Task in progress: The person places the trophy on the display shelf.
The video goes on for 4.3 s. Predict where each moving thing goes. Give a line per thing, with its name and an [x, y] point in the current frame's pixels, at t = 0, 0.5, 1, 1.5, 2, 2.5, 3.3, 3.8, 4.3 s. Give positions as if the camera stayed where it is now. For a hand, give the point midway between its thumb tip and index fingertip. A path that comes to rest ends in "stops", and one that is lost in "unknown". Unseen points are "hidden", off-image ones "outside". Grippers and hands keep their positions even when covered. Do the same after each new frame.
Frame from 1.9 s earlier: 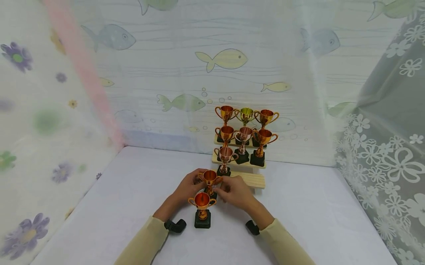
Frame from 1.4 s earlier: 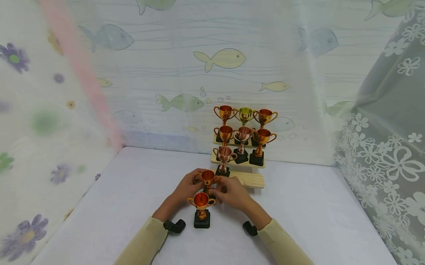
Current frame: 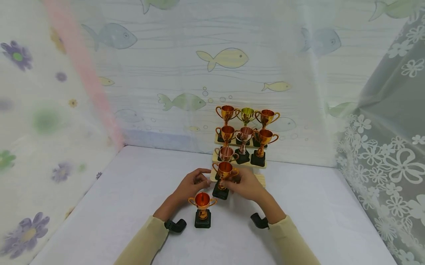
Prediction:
small copper-gold trophy with black base: [223, 179] [235, 174] [239, 172] [241, 171] [245, 169] [246, 167] [243, 166] stops
right hand: [219, 180] [231, 172] [235, 173] [236, 170] [241, 169] [242, 168] [240, 169] [241, 169] [246, 174]

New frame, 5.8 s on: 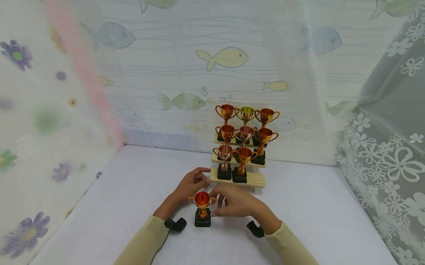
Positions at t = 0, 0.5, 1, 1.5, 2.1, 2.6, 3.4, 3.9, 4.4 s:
small copper-gold trophy with black base: [203, 208] [203, 208] [202, 209] [201, 209] [202, 209] [206, 210] [221, 198] [233, 191] [242, 185]
right hand: [208, 206] [206, 211] [203, 211] [199, 213] [198, 213] [202, 213] [216, 198] [229, 191] [236, 184]

